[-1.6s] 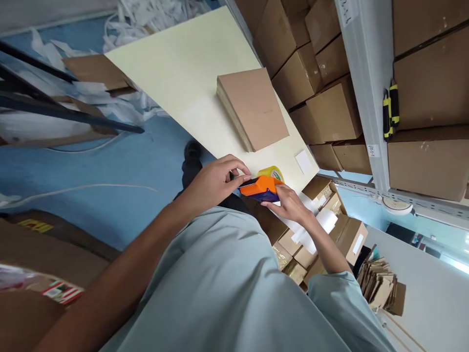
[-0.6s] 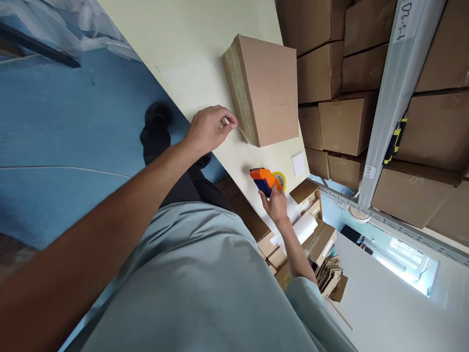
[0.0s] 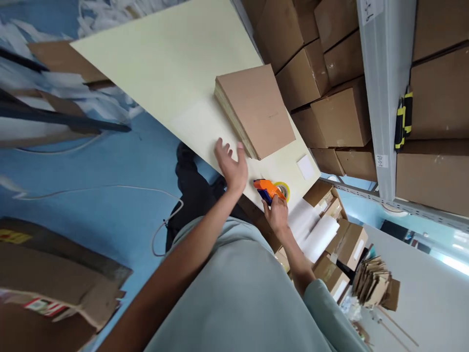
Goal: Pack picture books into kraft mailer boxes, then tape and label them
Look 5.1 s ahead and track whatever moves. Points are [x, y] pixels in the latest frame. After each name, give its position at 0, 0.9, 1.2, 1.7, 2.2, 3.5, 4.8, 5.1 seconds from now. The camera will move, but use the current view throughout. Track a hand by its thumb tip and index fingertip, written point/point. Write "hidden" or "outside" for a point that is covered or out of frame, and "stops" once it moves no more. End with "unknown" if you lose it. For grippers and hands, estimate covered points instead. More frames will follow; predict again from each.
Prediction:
orange and blue tape dispenser: [270, 191] [298, 182] [291, 162] [236, 149] [230, 153] [269, 143] [305, 146] [318, 129]
kraft mailer box: [255, 110] [267, 125] [266, 122] [240, 101] [244, 95] [260, 90] [264, 102] [279, 86]
left hand: [243, 142]/[224, 132] [275, 158]/[258, 141] [259, 145]/[251, 132] [223, 99]/[235, 76] [265, 130]/[264, 94] [285, 128]/[284, 116] [269, 148]/[275, 145] [294, 136]/[303, 127]
right hand: [264, 200]/[269, 199] [300, 194]/[301, 190] [301, 171]/[294, 165] [240, 158]/[234, 149] [237, 165]/[231, 160] [275, 154]/[273, 146] [301, 143]/[300, 143] [327, 131]/[328, 134]

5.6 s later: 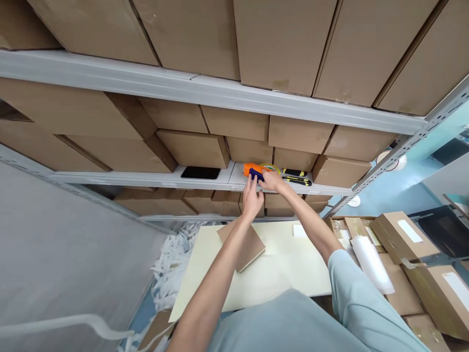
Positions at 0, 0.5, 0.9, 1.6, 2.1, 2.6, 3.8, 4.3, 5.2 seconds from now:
kraft mailer box: [243, 244] [244, 238] [245, 240] [246, 239] [244, 239] [247, 241] [260, 272] [264, 260] [266, 249]
left hand: [259, 191]/[258, 175] [250, 231]/[244, 220] [246, 264]/[239, 263] [244, 264]/[241, 263] [246, 263]/[241, 264] [242, 236]/[228, 230] [245, 246]/[245, 251] [258, 258]/[242, 258] [248, 273]/[246, 263]
right hand: [260, 180]/[262, 177] [263, 183]/[265, 174] [268, 250]/[272, 248] [265, 235]/[269, 238] [254, 241]/[254, 241] [271, 244]/[266, 252] [280, 250]/[277, 259] [279, 256]/[287, 252] [291, 263]/[286, 252]

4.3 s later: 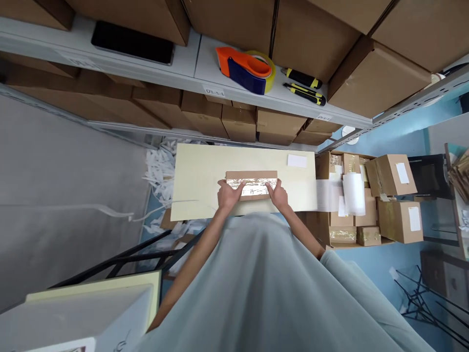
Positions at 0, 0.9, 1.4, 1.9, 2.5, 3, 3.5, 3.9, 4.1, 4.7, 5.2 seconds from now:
kraft mailer box: [251, 185] [255, 175] stops
white shipping label: [297, 160] [297, 160] [297, 160] [294, 162] [291, 158] [289, 156] [281, 158] [282, 159] [283, 158] [279, 157] [285, 154]
left hand: [245, 182]/[228, 180] [235, 194]/[233, 185] [284, 168]/[284, 161] [289, 169]/[288, 166] [287, 152]/[285, 155] [287, 153]/[286, 153] [279, 156]/[278, 158] [284, 160]/[286, 163] [278, 161]/[279, 162] [278, 153]/[272, 150] [282, 153]/[280, 148]
right hand: [267, 183]/[276, 180] [279, 189]/[274, 180] [303, 167]/[303, 166] [302, 166]/[301, 165] [294, 163]/[290, 160] [294, 160]/[292, 154] [286, 167]/[284, 157] stops

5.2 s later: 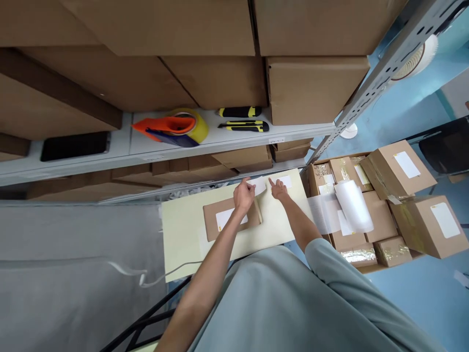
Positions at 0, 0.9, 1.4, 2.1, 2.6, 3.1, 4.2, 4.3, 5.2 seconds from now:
white shipping label: [257, 186] [206, 248] [180, 240] [154, 271] [176, 248] [152, 258] [225, 244] [232, 249] [234, 241]
left hand: [253, 186]/[251, 180] [161, 256]/[193, 243] [145, 296]/[171, 276] [134, 286]/[150, 280] [152, 248]/[154, 248] unknown
right hand: [273, 189]/[270, 178] [205, 261]/[222, 255] [160, 269]/[191, 260] [126, 287]/[150, 275] [142, 265]/[168, 261] [136, 276]/[165, 269] [232, 242]/[233, 239] [236, 237]/[237, 235] [240, 246]/[246, 246]

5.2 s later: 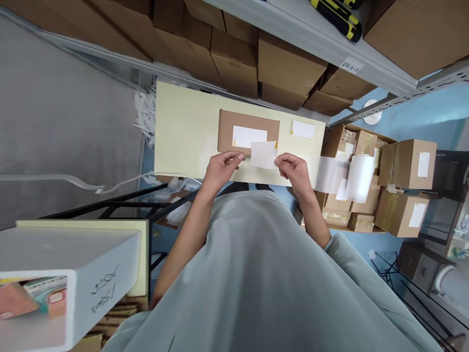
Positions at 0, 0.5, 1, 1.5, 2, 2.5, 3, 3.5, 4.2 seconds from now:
white shipping label: [264, 154] [256, 156] [249, 140] stops
left hand: [246, 156]/[245, 156] [246, 156]/[243, 158] [231, 140]/[230, 142] [233, 137]/[232, 139] [233, 138]/[232, 138] [233, 137]/[232, 139] [237, 140]/[236, 135] [239, 133]/[233, 117] [250, 149]/[251, 134]
right hand: [274, 160]/[275, 164] [266, 160]/[269, 164] [264, 143]/[267, 149] [265, 142]/[266, 147] [265, 142]/[266, 147] [266, 144]/[266, 148] [261, 146]/[261, 143] [259, 140]/[265, 128] [257, 145]/[258, 131]

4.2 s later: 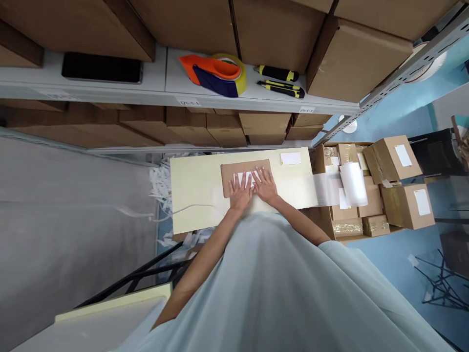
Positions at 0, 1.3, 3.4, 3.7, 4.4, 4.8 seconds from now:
kraft mailer box: [246, 178] [266, 188] [388, 159] [395, 159] hidden hidden
right hand: [255, 181]/[253, 170] [284, 191]/[289, 173] [386, 172]/[384, 171] [387, 187]/[380, 182] [244, 288]/[239, 267] outside

